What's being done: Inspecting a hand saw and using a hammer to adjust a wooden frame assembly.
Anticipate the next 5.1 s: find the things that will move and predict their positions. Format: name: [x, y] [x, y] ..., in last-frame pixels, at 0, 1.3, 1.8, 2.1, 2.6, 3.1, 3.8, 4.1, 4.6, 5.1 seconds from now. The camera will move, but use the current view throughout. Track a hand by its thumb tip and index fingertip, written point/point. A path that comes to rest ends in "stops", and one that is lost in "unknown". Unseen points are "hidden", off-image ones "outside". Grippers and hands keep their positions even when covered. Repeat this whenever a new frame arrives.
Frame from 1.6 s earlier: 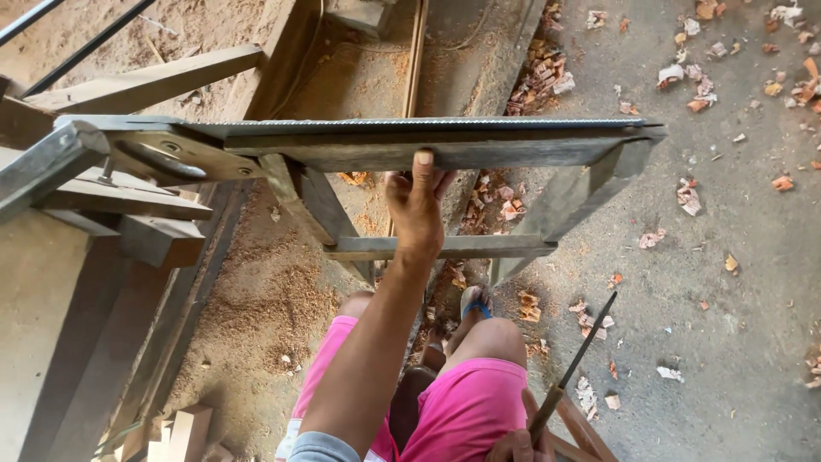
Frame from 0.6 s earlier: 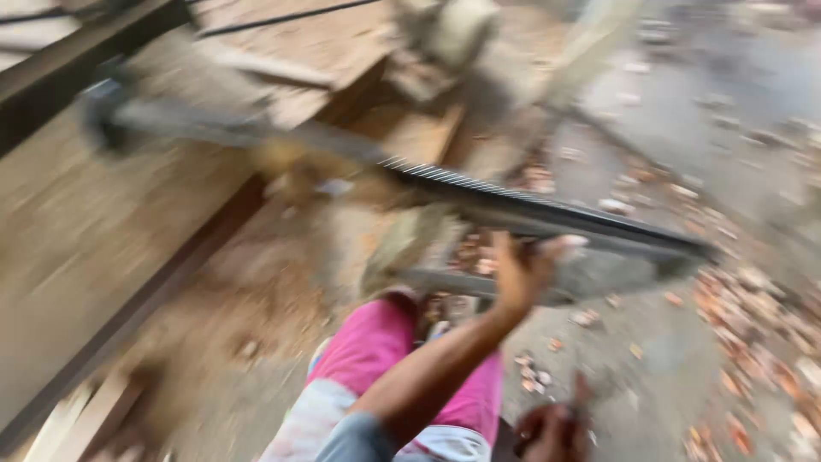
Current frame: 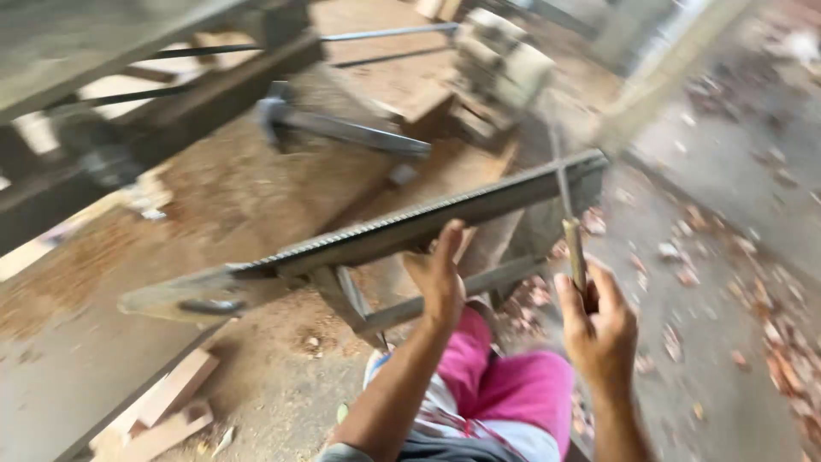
hand saw with wooden handle: [359, 235] [228, 263] [228, 263] [231, 261] [227, 260] [208, 260] [199, 283] [109, 268] [101, 323] [62, 344]
wooden saw-clamp frame: [449, 250] [340, 253] stops
claw hammer: [333, 131] [396, 138] [401, 275] [377, 276] [330, 321] [326, 323] [326, 325] [349, 332] [420, 242] [418, 241]
left hand: [455, 226]/[429, 214] [374, 305]/[363, 299] [158, 366]/[115, 381] [159, 384]/[122, 396] [157, 377]/[129, 387] [158, 367]/[129, 380] [136, 390]/[113, 397] outside outside [273, 277]/[295, 281]
right hand: [567, 275]/[575, 262] [408, 182]/[413, 181] [395, 301]/[402, 301] [374, 304]/[382, 303] [337, 356]/[344, 356] [336, 359]/[340, 359] [332, 352]/[331, 343] [362, 363]/[362, 352] [436, 290]/[430, 269] [432, 291]/[425, 270]

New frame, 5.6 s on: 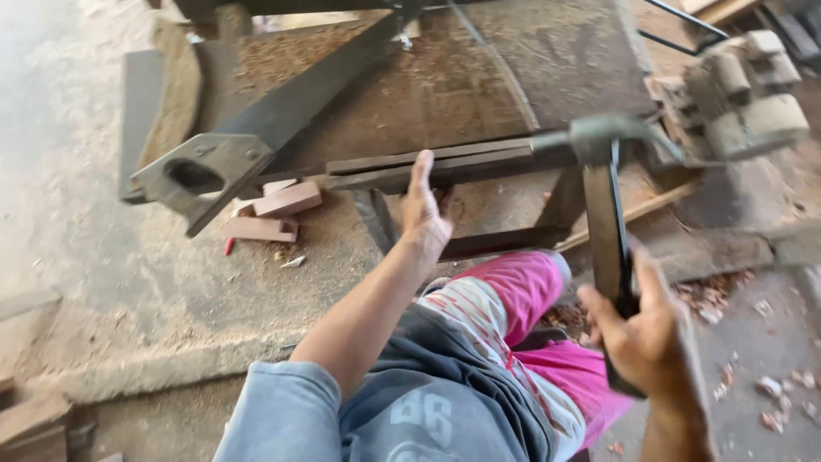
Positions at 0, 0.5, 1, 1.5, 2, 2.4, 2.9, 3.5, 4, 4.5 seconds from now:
hand saw with wooden handle: [289, 113] [289, 113] [289, 113] [289, 113] [289, 113] [289, 113] [289, 113] [289, 113] [353, 101] hidden
wooden saw-clamp frame: [481, 195] [472, 198] [470, 195] [480, 192] [483, 195] [471, 202] [471, 204] [477, 198] [522, 221] [522, 221]
claw hammer: [608, 237] [584, 150] [518, 145] [521, 182] [524, 193] [527, 219] [502, 213] [444, 193] [515, 181] [518, 188]
left hand: [426, 155]/[427, 157] [414, 159]/[418, 164] [420, 159]/[422, 165] [361, 216]/[337, 211] [345, 177]/[352, 217] [331, 179]/[322, 181] [328, 180]/[334, 179] [328, 185]/[335, 181] [196, 184]/[224, 179] unknown
right hand: [586, 295]/[603, 262] [584, 226]/[611, 141] [535, 210]/[541, 127] [535, 238]/[538, 167] [525, 254]/[541, 191] [527, 281]/[558, 220] [513, 277]/[540, 200] [468, 246]/[461, 176] [500, 198]/[521, 156] [486, 180]/[534, 130]

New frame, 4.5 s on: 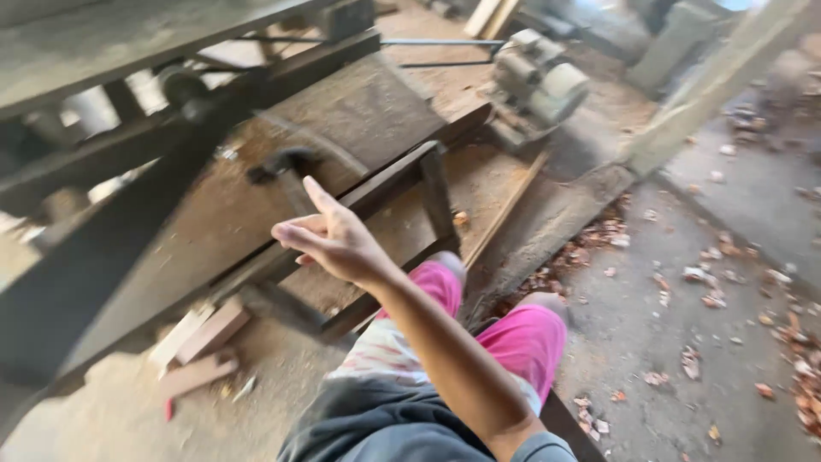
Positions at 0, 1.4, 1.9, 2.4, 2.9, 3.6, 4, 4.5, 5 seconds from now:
hand saw with wooden handle: hidden [633, 299] [642, 316] [566, 248] [484, 202] [408, 191] [398, 195] [390, 189] [388, 190]
right hand: [286, 233]/[311, 179] [707, 379]/[726, 379] [715, 416]/[720, 415] [657, 315]/[663, 314] [598, 246]/[604, 240] [527, 209]/[527, 203] [521, 213]/[521, 204] [513, 208]/[512, 204] [502, 205]/[500, 203]

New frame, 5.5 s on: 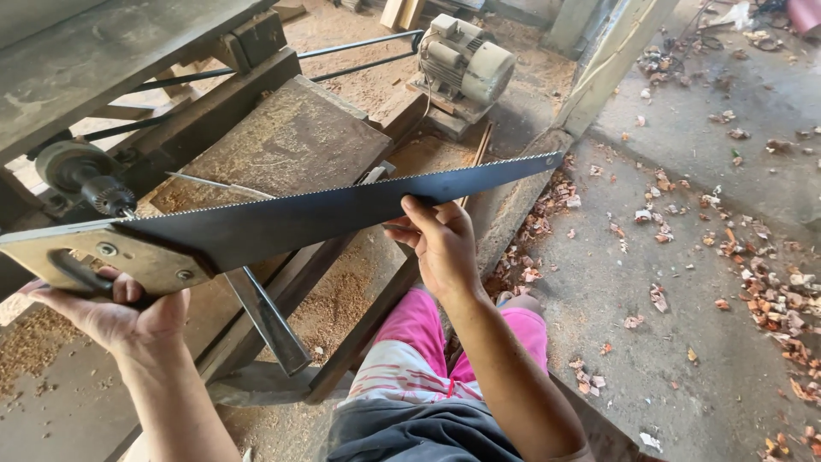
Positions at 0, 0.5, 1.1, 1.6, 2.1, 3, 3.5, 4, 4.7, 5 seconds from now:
hand saw with wooden handle: [289, 221] [329, 224] [354, 219] [357, 222] [476, 234] [537, 243] [512, 242] [510, 245] [504, 252] [506, 255]
left hand: [30, 293]/[94, 293] [80, 322]/[142, 316] [117, 317]/[180, 301] [121, 322]/[186, 306] [447, 299]/[443, 256] [387, 174]/[424, 163] [374, 204]/[400, 186] [370, 212]/[396, 194] [383, 215]/[389, 201] [390, 220]/[389, 206]
right hand: [412, 202]/[410, 199] [451, 172]/[457, 164] [465, 152]/[464, 164] [459, 159]/[465, 168] [593, 313]/[560, 238] [718, 319]/[704, 298] [666, 290]/[687, 268] [665, 286]/[686, 265] [662, 292]/[688, 278] [665, 295]/[694, 281]

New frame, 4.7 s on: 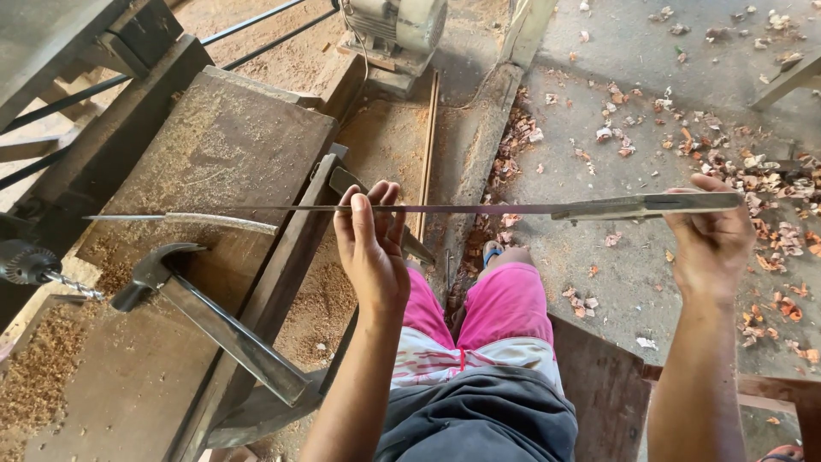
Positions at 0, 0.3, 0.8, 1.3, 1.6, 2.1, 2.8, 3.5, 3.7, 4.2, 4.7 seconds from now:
hand saw with wooden handle: [494, 209] [498, 212] [500, 221] [503, 166] [545, 130] [585, 108] [582, 75] [588, 13] [587, 9] outside outside
left hand: [353, 206]/[356, 187] [362, 210]/[357, 192] [380, 205]/[359, 189] [504, 44]/[505, 52] [547, 31]/[535, 36] outside/[548, 9] outside/[509, 6] [528, 25]/[516, 34] [527, 28]/[517, 36] stops
right hand: [668, 206]/[694, 184] [672, 209]/[701, 187] [675, 228]/[693, 220] [526, 338]/[538, 334] [559, 283]/[581, 274] [649, 286]/[667, 278] [684, 205]/[698, 188] outside outside outside outside

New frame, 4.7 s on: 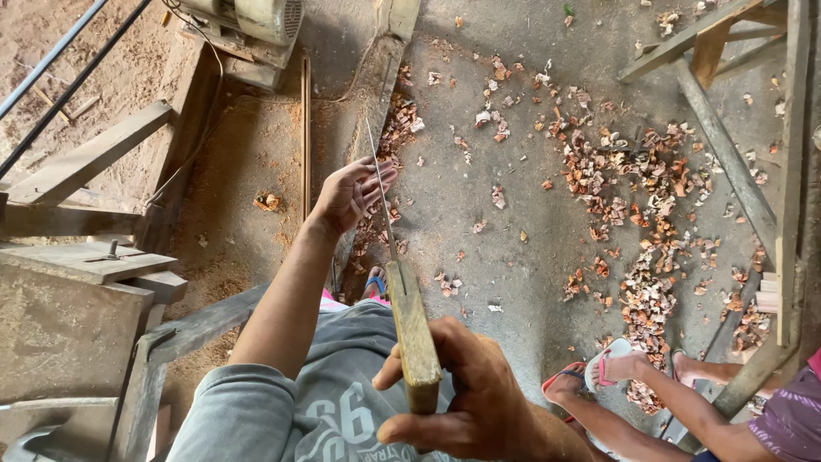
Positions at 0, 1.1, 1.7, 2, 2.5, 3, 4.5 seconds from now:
hand saw with wooden handle: [391, 237] [439, 231] [398, 190] [403, 214] [422, 239] [426, 245] [441, 229]
left hand: [372, 169]/[373, 156] [409, 325]/[422, 237] [262, 214]/[292, 198] [243, 217]/[276, 206] [258, 219]/[285, 211] [267, 220]/[291, 207] [288, 217]/[304, 195]
right hand: [388, 443]/[402, 348] [373, 341]/[412, 276] [522, 265]/[543, 247] [627, 270]/[609, 237] [635, 267]/[621, 259] [637, 278]/[620, 283] [586, 269]/[593, 257]

